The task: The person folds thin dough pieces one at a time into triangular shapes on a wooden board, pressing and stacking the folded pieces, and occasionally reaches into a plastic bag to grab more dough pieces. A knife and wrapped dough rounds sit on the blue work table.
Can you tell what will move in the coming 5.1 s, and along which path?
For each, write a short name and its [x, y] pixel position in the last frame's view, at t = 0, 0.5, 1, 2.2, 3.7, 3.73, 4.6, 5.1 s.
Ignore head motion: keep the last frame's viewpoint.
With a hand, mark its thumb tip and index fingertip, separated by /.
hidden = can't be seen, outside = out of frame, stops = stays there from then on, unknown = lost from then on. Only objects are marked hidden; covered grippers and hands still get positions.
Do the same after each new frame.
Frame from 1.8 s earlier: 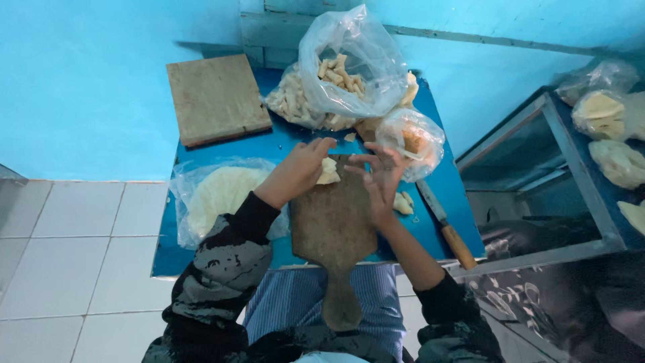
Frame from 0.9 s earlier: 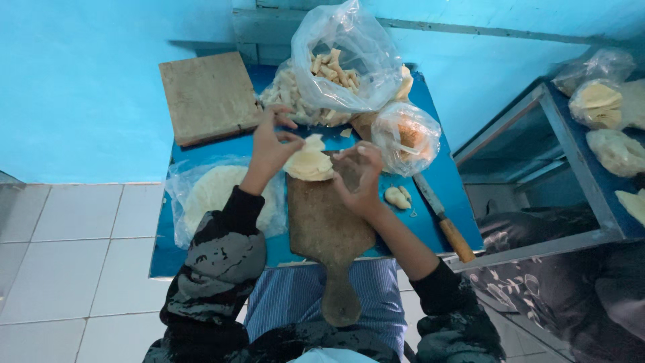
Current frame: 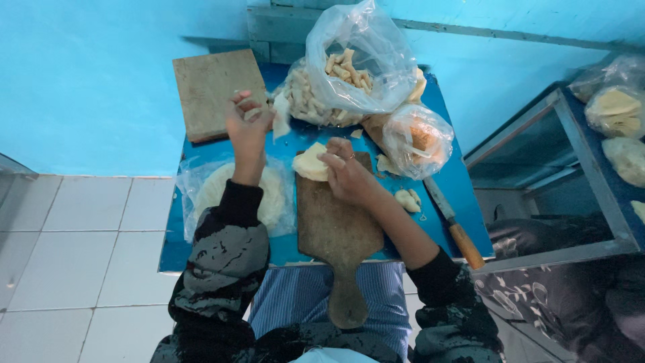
thin triangular dough sheet: [280, 114] [323, 156] [341, 191] [329, 219] [330, 221] [331, 221] [338, 220] [332, 220]
left hand: [274, 110]/[251, 89] [322, 147]/[315, 112] [345, 181]/[351, 137] [323, 230]/[326, 198] [315, 262]/[314, 221] [316, 261]/[315, 221] [326, 247]/[324, 227] [315, 240]/[322, 232]
right hand: [331, 168]/[322, 154] [339, 180]/[366, 143] [366, 188]/[413, 141] [359, 234]/[378, 191] [350, 232]/[363, 190] [350, 231]/[361, 191] [352, 224]/[351, 190] [327, 212]/[319, 179]

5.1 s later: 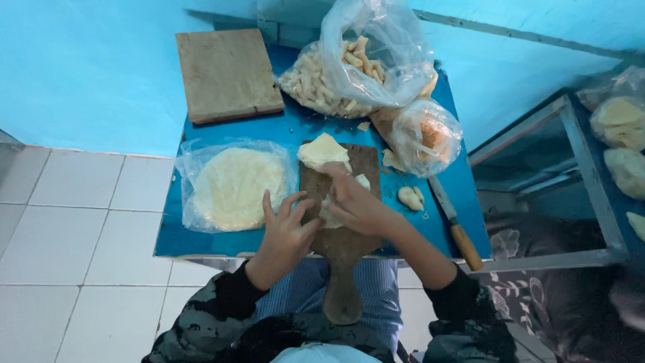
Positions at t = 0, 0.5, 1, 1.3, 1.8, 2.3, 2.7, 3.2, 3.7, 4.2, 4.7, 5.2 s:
thin triangular dough sheet: [332, 213] [340, 212] [338, 212] [339, 211] [345, 207] [342, 173] [352, 193] stops
thin triangular dough sheet: [362, 183] [362, 183] [362, 183] [362, 183] [360, 185] [434, 240] [440, 252] [418, 243] [376, 235] [364, 248] [354, 201] [353, 210]
left hand: [313, 231]/[320, 223] [317, 231]/[323, 223] [319, 230]/[321, 221] [325, 231]/[324, 220] [344, 214]/[340, 209] [333, 162]/[329, 160] [347, 209]/[348, 197] [341, 216]/[339, 208] [347, 227]/[360, 228] [348, 242]/[353, 237] [344, 200]/[342, 185] [342, 217]/[336, 200]
right hand: [327, 204]/[321, 170] [353, 223]/[341, 197] [352, 227]/[337, 202] [362, 206]/[365, 180] [375, 180]/[377, 174] [436, 230]/[442, 225] [434, 247]/[441, 240] [413, 233]/[421, 229] [360, 250]/[364, 235] [371, 240]/[355, 233] [363, 198]/[370, 198] [360, 212]/[373, 205]

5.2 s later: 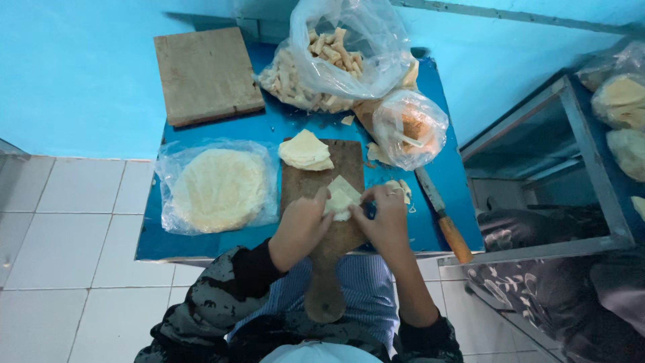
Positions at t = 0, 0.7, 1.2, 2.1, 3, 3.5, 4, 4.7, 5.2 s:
thin triangular dough sheet: hidden hidden hidden hidden hidden hidden hidden [261, 101] [335, 178]
left hand: [333, 213]/[326, 196] [340, 235]/[337, 216] [338, 234]/[338, 216] [338, 233]/[339, 216] [305, 161]/[307, 153] [308, 149]/[306, 147] [324, 142]/[318, 141] [247, 81]/[256, 81] [334, 179]/[338, 145]
right hand: [353, 208]/[365, 200] [381, 198]/[381, 163] [357, 228]/[375, 177] [361, 235]/[362, 199] [425, 232]/[409, 186] [368, 191]/[370, 153] [350, 164]/[361, 122] [330, 160]/[338, 127] [353, 182]/[375, 129]

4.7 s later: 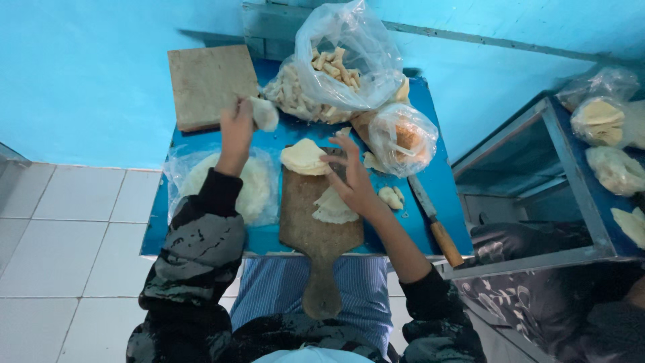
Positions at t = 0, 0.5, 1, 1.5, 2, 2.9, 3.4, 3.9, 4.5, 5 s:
thin triangular dough sheet: [264, 113] [332, 186] [341, 206] [341, 221] [343, 227] [343, 230] [343, 229] [337, 228] stops
left hand: [252, 93]/[261, 94] [331, 187]/[336, 154] [325, 208]/[340, 167] [317, 235]/[337, 209] [333, 246]/[332, 234] [331, 247]/[335, 235] [332, 245]/[335, 234] [317, 174]/[317, 166] [317, 155]/[315, 156] [323, 158]/[319, 154]
right hand: [328, 170]/[337, 138] [350, 189]/[371, 140] [358, 209]/[379, 177] [369, 238]/[384, 203] [365, 220]/[381, 181] [347, 245]/[345, 218] [348, 246]/[345, 220] [367, 227]/[368, 204] [345, 185]/[336, 157] [345, 180]/[343, 157]

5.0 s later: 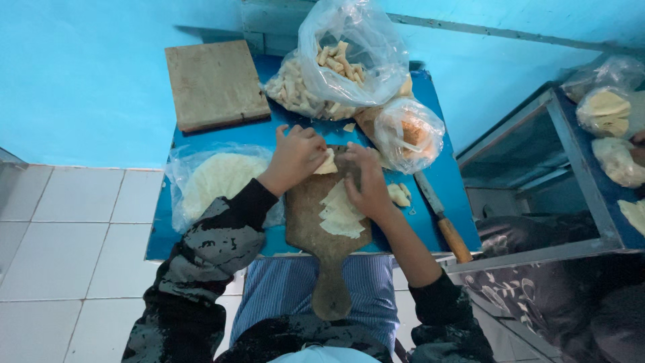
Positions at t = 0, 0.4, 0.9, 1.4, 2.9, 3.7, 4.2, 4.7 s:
thin triangular dough sheet: hidden [311, 141] [298, 140] [348, 226] [344, 239] [345, 263] [345, 232] [341, 240]
thin triangular dough sheet: hidden [311, 142] [298, 140] [344, 232] [336, 246] [268, 231] stops
left hand: [326, 155]/[322, 151] [307, 123]/[306, 120] [282, 123]/[286, 122] [340, 227]/[340, 223] [350, 252]/[336, 218] [342, 259]/[341, 235] [337, 230]/[337, 217] [312, 222]/[304, 211]
right hand: [348, 177]/[346, 154] [341, 180]/[331, 157] [352, 175]/[360, 150] [358, 231]/[384, 208] [346, 243]/[370, 217] [359, 256]/[370, 224] [353, 227]/[364, 196] [415, 226]/[409, 204]

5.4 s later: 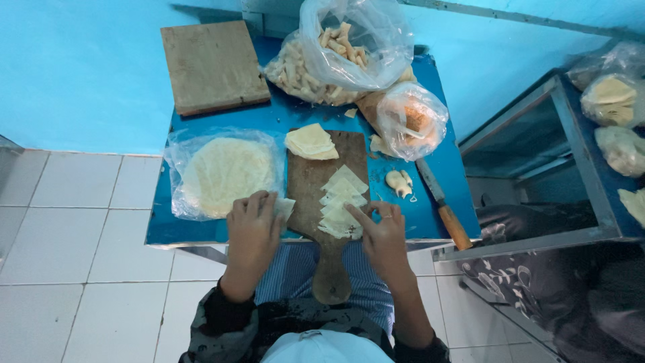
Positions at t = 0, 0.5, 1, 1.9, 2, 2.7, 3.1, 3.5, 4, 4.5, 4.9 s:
thin triangular dough sheet: [282, 210] [285, 212] [338, 236] [342, 222] [346, 229] [343, 230] [349, 229] [349, 223] [342, 229] [346, 236] [341, 236]
left hand: [279, 217]/[275, 193] [278, 214]/[276, 205] [332, 228]/[331, 220] [325, 240]/[333, 230] [324, 243]/[331, 234] [322, 244]/[329, 235] [328, 233]/[331, 228] [340, 208]/[340, 202] [319, 235]/[321, 229] [326, 230]/[320, 228] [320, 229]/[315, 223]
right hand: [369, 229]/[349, 204] [371, 227]/[354, 206] [341, 245]/[364, 201] [357, 239]/[357, 225] [363, 239]/[360, 222] [348, 234]/[344, 214] [342, 249]/[358, 211] [363, 218]/[383, 193] [357, 238]/[358, 228] [372, 245]/[374, 228] [350, 243]/[354, 233]

